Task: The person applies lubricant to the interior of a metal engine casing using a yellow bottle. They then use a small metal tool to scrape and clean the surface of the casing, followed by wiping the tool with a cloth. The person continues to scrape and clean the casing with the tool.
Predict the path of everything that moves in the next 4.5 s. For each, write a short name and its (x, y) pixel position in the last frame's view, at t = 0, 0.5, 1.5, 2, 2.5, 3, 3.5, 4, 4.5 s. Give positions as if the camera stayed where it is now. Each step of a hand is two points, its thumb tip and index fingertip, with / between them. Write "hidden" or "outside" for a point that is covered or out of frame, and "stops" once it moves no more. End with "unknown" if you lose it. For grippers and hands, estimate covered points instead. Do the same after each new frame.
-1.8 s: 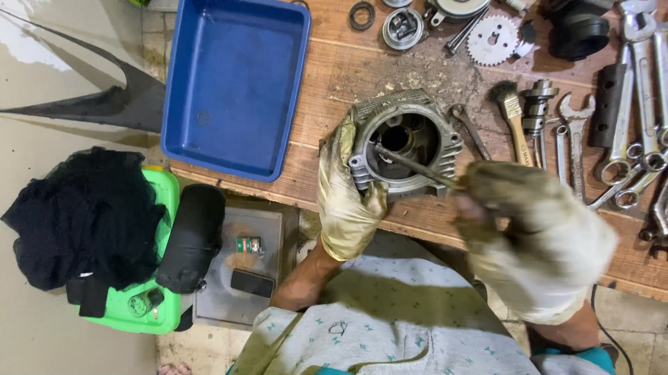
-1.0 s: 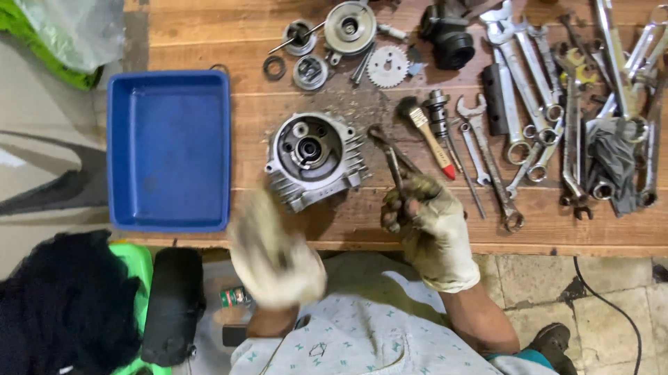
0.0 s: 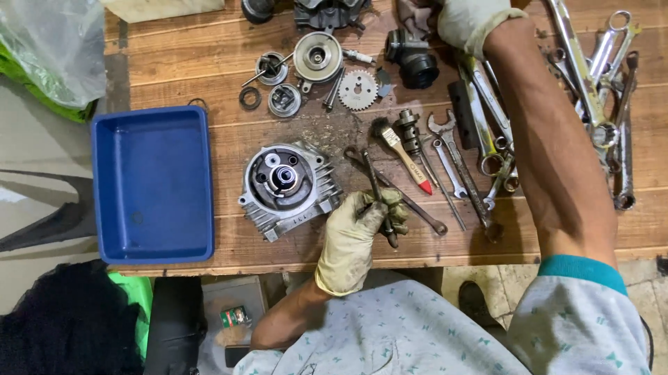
thin dark metal scraping tool: (378, 196) (381, 177) (379, 211) (388, 213) (377, 210) (384, 220) (380, 214) (371, 224) (369, 239)
pinkish-brown cloth rag: (417, 17) (452, 78) (395, 166) (420, 169) (411, 174) (410, 181) (413, 174) (390, 192) (383, 211)
left hand: (391, 201)/(395, 196) (385, 191)/(394, 191) (377, 216)/(382, 212) (372, 236)/(373, 252) (362, 230)/(364, 216) (381, 237)/(379, 245) (376, 227)/(375, 218) (374, 223)/(378, 218) (376, 238)/(379, 242)
right hand: (470, 34)/outside (440, 139)/(406, 78) (378, 183)/(398, 171) (385, 192)/(392, 190) (420, 179)/(421, 178) (390, 198)/(405, 180) (392, 192)/(403, 177) (388, 214)/(389, 218) (376, 223)/(372, 217)

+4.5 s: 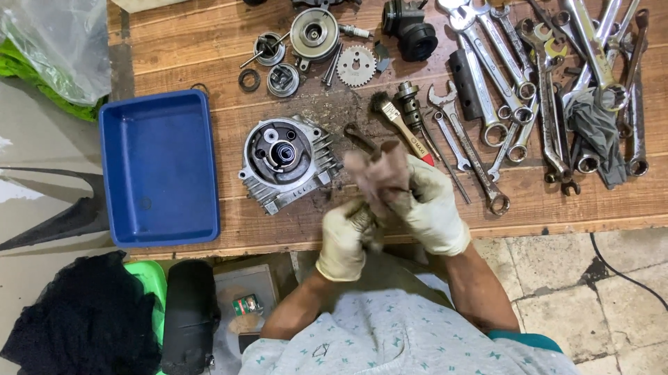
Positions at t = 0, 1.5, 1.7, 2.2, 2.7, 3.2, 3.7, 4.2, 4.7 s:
thin dark metal scraping tool: (369, 211) (377, 200) (375, 199) (370, 192) (366, 192) (363, 193) (361, 204) (352, 200) (355, 214)
pinkish-brown cloth rag: (379, 177) (395, 176) (416, 161) (389, 145) stops
left hand: (376, 211)/(379, 214) (376, 209)/(379, 231) (369, 210)/(378, 230) (363, 205)/(378, 222) (363, 201)/(365, 216) (360, 201)/(372, 218) (365, 214)/(363, 218) (354, 214)/(351, 205) (347, 226)/(352, 222)
right hand: (371, 188)/(368, 182) (381, 188)/(391, 177) (389, 170)/(398, 152) (382, 173)/(383, 150) (366, 193)/(363, 189) (368, 194)/(363, 186) (366, 197)/(364, 191) (437, 149)/(436, 147) (433, 141)/(444, 138)

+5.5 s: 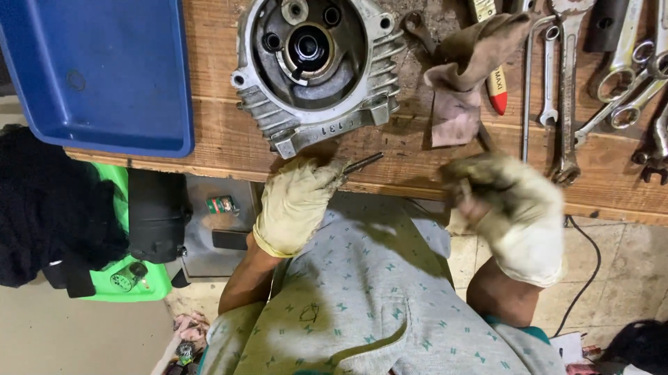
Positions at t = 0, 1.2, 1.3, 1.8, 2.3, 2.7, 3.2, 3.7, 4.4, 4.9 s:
thin dark metal scraping tool: (357, 167) (363, 159) (363, 160) (364, 160) (363, 158) (364, 155) (364, 155) (363, 157) (361, 156) (369, 154)
left hand: (335, 177)/(344, 157) (333, 168)/(342, 148) (327, 168)/(342, 148) (327, 174)/(332, 147) (331, 170)/(339, 160) (333, 163)/(339, 164) (338, 165)/(339, 160) (336, 176)/(332, 171) (331, 171)/(329, 166) (330, 164)/(336, 163)
right hand: (459, 207)/(460, 176) (405, 157)/(401, 149) (405, 163)/(396, 156) (407, 162)/(397, 156) (408, 161)/(401, 161) (405, 168)/(398, 159) (398, 165)/(395, 160) (397, 165)/(395, 157) (400, 160)/(400, 154) (400, 154)/(400, 150)

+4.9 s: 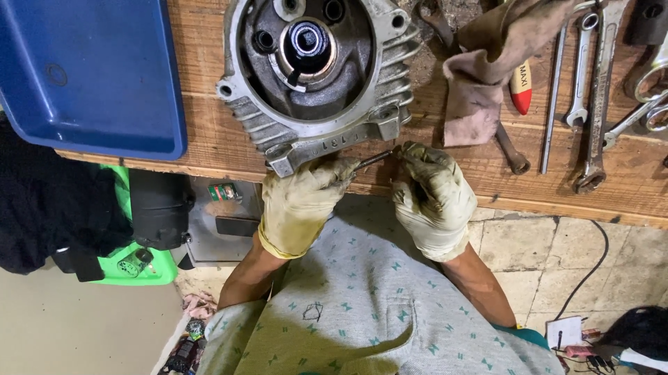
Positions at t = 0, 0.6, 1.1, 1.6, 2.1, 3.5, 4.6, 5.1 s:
left hand: (330, 170)/(337, 168) (345, 171)/(343, 171) (354, 180)/(341, 173) (356, 179)/(344, 171) (354, 178)/(343, 169) (351, 182)/(344, 171) stops
right hand: (406, 162)/(405, 158) (406, 166)/(405, 162) (407, 167)/(406, 165) (410, 167)/(413, 165) (408, 169)/(410, 169) (406, 168)/(406, 167) (396, 179)/(399, 173) (395, 180)/(398, 171)

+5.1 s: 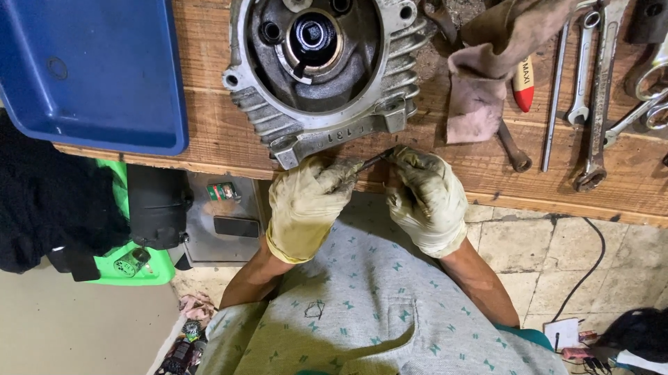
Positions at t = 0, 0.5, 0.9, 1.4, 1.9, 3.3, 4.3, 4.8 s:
left hand: (348, 179)/(345, 165) (348, 176)/(347, 162) (339, 181)/(319, 161) (337, 176)/(331, 171) (337, 173)/(336, 166) (337, 172)/(337, 168) (341, 168)/(342, 167) (346, 170)/(355, 173)
right hand: (397, 177)/(400, 168) (398, 180)/(401, 171) (391, 183)/(395, 176) (397, 176)/(397, 171) (400, 173)/(404, 166) (403, 163)/(403, 165) stops

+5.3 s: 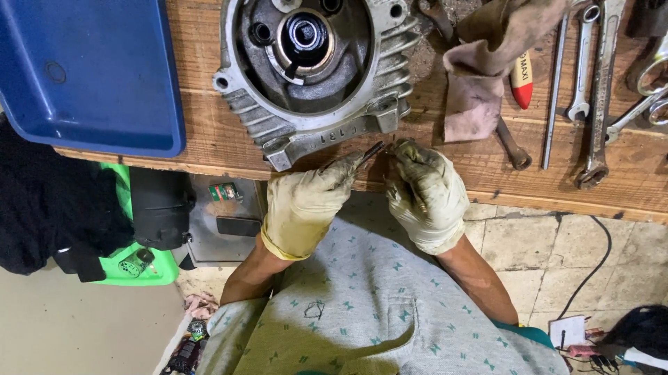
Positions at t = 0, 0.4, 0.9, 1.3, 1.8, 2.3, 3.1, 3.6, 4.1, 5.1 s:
left hand: (346, 180)/(333, 199) (336, 173)/(335, 191) (350, 180)/(339, 187) (351, 178)/(346, 181) (347, 181)/(352, 178) (342, 177)/(351, 169) (353, 177)/(353, 170) (356, 171)/(355, 165) (342, 170)/(342, 174) (346, 162)/(347, 163)
right hand: (400, 169)/(402, 164) (401, 167)/(400, 167) (403, 164)/(404, 163) (399, 166)/(402, 162) (390, 170)/(392, 163) (389, 170)/(390, 160) (390, 170)/(390, 160) (390, 166)/(389, 160) (384, 161)/(382, 157) (389, 165)/(390, 161)

